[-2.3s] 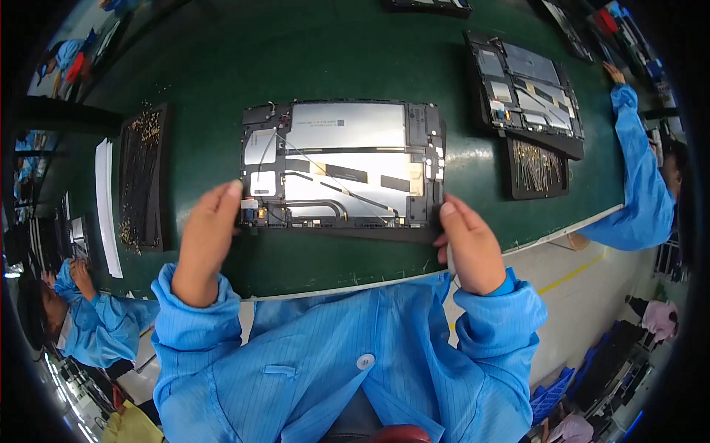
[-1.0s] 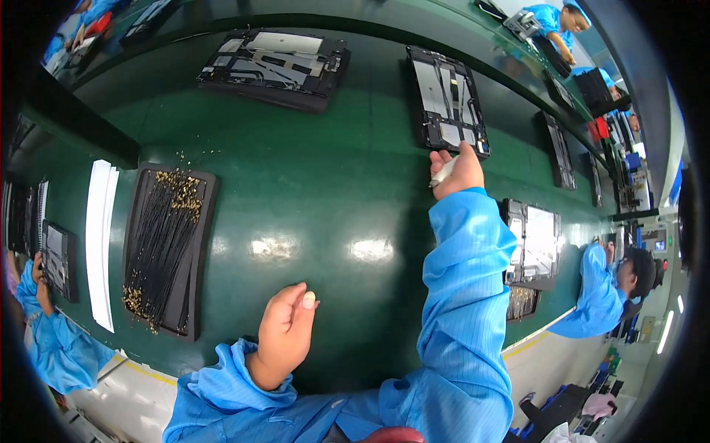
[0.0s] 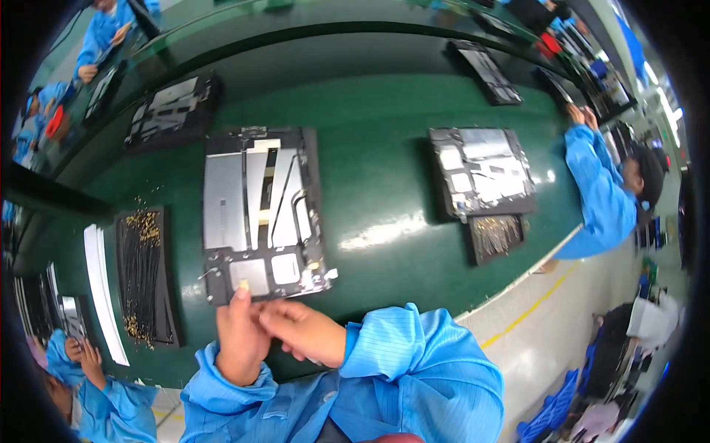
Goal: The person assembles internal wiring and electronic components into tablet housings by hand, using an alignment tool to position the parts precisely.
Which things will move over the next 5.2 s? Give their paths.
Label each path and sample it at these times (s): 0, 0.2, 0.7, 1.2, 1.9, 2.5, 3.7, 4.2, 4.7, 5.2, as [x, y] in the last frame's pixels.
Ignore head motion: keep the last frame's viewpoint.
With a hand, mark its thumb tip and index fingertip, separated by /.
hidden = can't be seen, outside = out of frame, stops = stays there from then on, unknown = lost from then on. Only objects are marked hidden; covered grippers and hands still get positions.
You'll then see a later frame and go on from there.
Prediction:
open tablet housing on foam pad: [264, 213] [310, 289] [314, 246] stops
white pointed alignment tool: hidden hidden hidden hidden [349, 328] [337, 309] [322, 283] [323, 280] hidden hidden
thin black antenna cable: hidden hidden hidden hidden [260, 323] [234, 337] [261, 319] [290, 325] hidden hidden
left hand: [239, 289]/[260, 283] [231, 320]/[240, 292] [145, 274]/[141, 275] [162, 296]/[159, 288] [254, 327]/[251, 319] [298, 317]/[296, 308] [235, 324]/[251, 324] [295, 345]/[296, 335] [270, 322]/[276, 317] [261, 317]/[271, 317]
right hand: [264, 316]/[260, 328] [296, 396]/[287, 380] [281, 381]/[280, 374] [257, 343]/[266, 343] [319, 295]/[312, 300] [341, 272]/[330, 260] [337, 248]/[325, 242] [338, 243]/[324, 236] [261, 289]/[261, 277] [264, 277]/[265, 279]

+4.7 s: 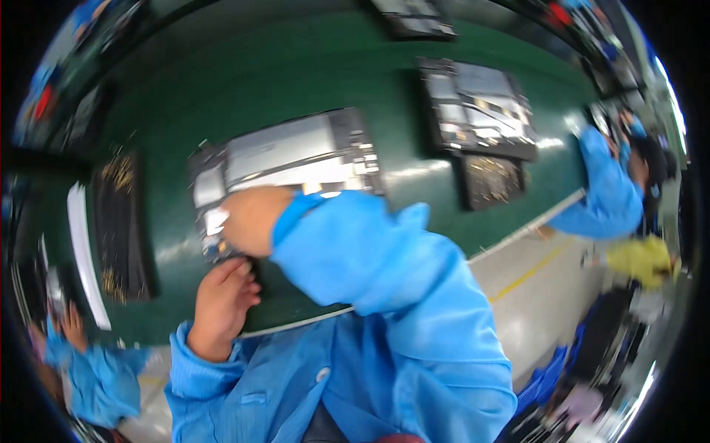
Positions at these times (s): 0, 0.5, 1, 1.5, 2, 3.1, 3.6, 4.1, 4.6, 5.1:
open tablet housing on foam pad: [286, 177] [286, 177] [286, 177] [286, 177] [286, 177] [286, 177] [286, 177] [286, 177] [256, 176] [182, 120]
white pointed alignment tool: hidden hidden hidden hidden hidden [381, 222] [361, 221] [409, 202] [336, 260] [336, 281]
thin gray antenna cable: hidden hidden hidden [515, 206] [248, 292] [250, 279] [250, 282] hidden hidden hidden
left hand: [242, 267]/[249, 261] [233, 261]/[244, 262] [209, 255]/[235, 257] [236, 258]/[252, 258] [315, 296]/[317, 276] [321, 243]/[322, 231] [325, 243]/[323, 231] [209, 205]/[197, 192] [232, 224]/[251, 215] [130, 145]/[140, 151]
right hand: [232, 229]/[234, 217] [233, 213]/[236, 217] [501, 197]/[501, 195] [524, 214]/[517, 216] [327, 296]/[325, 302] [405, 183]/[392, 166] [377, 211]/[379, 190] [424, 152]/[414, 146] [322, 202]/[311, 238] [306, 238]/[297, 247]

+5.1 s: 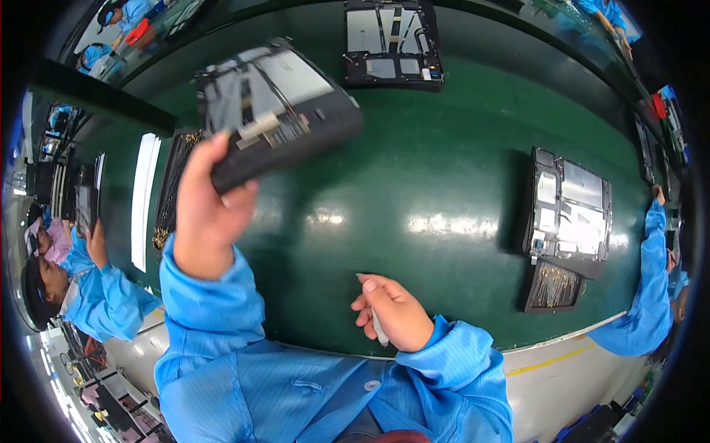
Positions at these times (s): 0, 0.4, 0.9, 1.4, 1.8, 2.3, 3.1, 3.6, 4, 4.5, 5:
open tablet housing on foam pad: [277, 109] [207, 63] [207, 63] [207, 63] [207, 63] [207, 63] hidden hidden hidden hidden hidden
open tablet housing on foam pad: [390, 40] [390, 40] [379, 36] [372, 242] stops
white pointed alignment tool: [379, 327] hidden hidden hidden hidden hidden [369, 347] [406, 330] [399, 304] [380, 300] [375, 298]
thin black antenna cable: hidden hidden hidden hidden hidden [193, 162] [252, 288] [273, 309] hidden hidden hidden
left hand: [220, 138]/[230, 148] [351, 74]/[347, 99] [334, 50]/[345, 62] [220, 198]/[229, 204] [207, 145]/[201, 141] [190, 160]/[192, 159] [327, 317]/[338, 303] [353, 311]/[352, 301] [349, 305]/[349, 298] [349, 304]/[349, 296] [343, 309]/[345, 294]
right hand: [368, 283]/[355, 282] [362, 299]/[350, 297] [355, 307]/[343, 304] [347, 336]/[343, 316] [344, 330]/[350, 312] [348, 320]/[352, 308] [342, 306]/[337, 314] [400, 298]/[392, 287] [426, 280]/[426, 254] [403, 299]/[406, 274] [340, 301]/[345, 290]

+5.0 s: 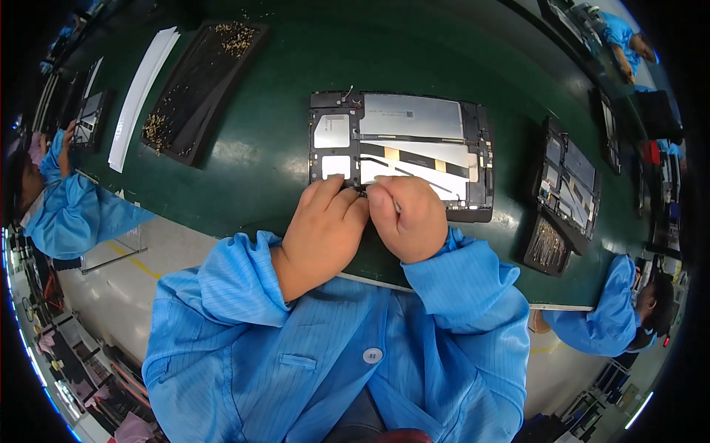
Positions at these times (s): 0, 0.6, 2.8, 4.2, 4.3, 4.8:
open tablet housing on foam pad: [399, 153] [411, 170] stops
white pointed alignment tool: [401, 208] [391, 209] hidden [408, 298] [414, 293] [442, 286]
thin black antenna cable: hidden [329, 197] hidden [330, 140] stops
thin gray antenna cable: hidden hidden [542, 255] [375, 235] [387, 283] [412, 279]
left hand: [358, 221]/[363, 204] [308, 166]/[314, 183] [303, 191]/[315, 204] [357, 290]/[378, 279] [366, 284]/[387, 275] [392, 279]/[414, 270]
right hand: [367, 201]/[373, 192] [419, 167]/[408, 167] [548, 259]/[541, 262] [387, 302]/[384, 300] [392, 296]/[389, 295] [421, 286]/[412, 293]

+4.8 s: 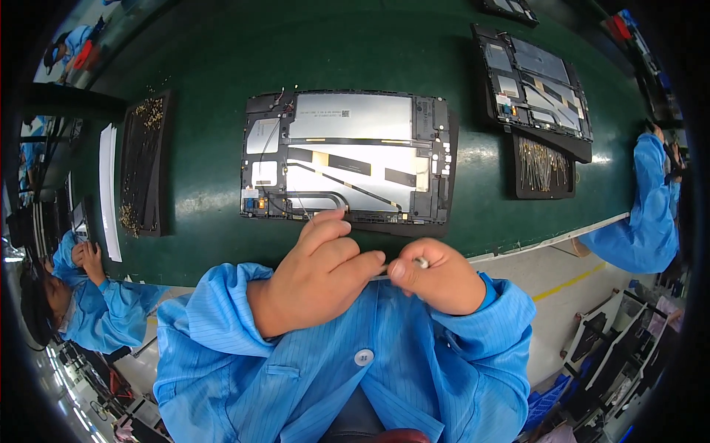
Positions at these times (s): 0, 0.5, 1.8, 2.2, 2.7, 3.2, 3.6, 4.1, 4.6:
open tablet housing on foam pad: [346, 158] [346, 158] [346, 158] [346, 158] [354, 156] [252, 52] outside stops
open tablet housing on foam pad: [508, 9] [508, 9] [508, 9] [508, 9] [508, 9] [508, 9] [508, 9] outside [291, 100]
white pointed alignment tool: [419, 264] [441, 226] [419, 206] [403, 212] [473, 252] [376, 123] [402, 37] [407, 15] hidden
left hand: [364, 274]/[379, 258] [366, 230]/[375, 217] [371, 227]/[380, 217] [364, 225]/[377, 211] [267, 183]/[270, 185] [229, 150]/[227, 143] [244, 156]/[238, 148] [247, 166]/[240, 156] [228, 150]/[248, 131]
right hand: [392, 273]/[390, 281] [483, 190]/[461, 175] [444, 190]/[446, 174] [405, 187]/[408, 190] [471, 196]/[472, 189] [353, 59]/[349, 87] outside/[426, 9] outside [264, 260]/[269, 251]

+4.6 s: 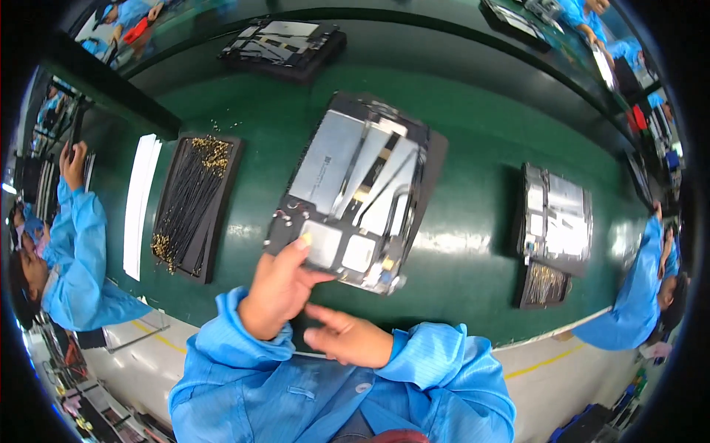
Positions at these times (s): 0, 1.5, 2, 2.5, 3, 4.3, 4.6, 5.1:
open tablet housing on foam pad: [355, 194] [375, 236] stops
white pointed alignment tool: hidden [352, 333] [380, 324] [384, 329] [370, 288] [376, 266] [378, 267] hidden
thin black antenna cable: hidden hidden [276, 282] [258, 300] [261, 297] [301, 279] hidden hidden
left hand: [302, 240]/[318, 221] [218, 217]/[213, 216] [265, 283]/[263, 279] [335, 302]/[337, 293] [337, 295]/[339, 287] [271, 263]/[279, 265] [296, 310]/[299, 299] [318, 292]/[322, 285]
right hand: [310, 334]/[305, 320] [304, 313]/[304, 311] [360, 281]/[353, 274] [376, 286]/[367, 276] [392, 283]/[396, 259] [406, 235]/[391, 227] [410, 236]/[394, 222] [336, 247]/[342, 225]

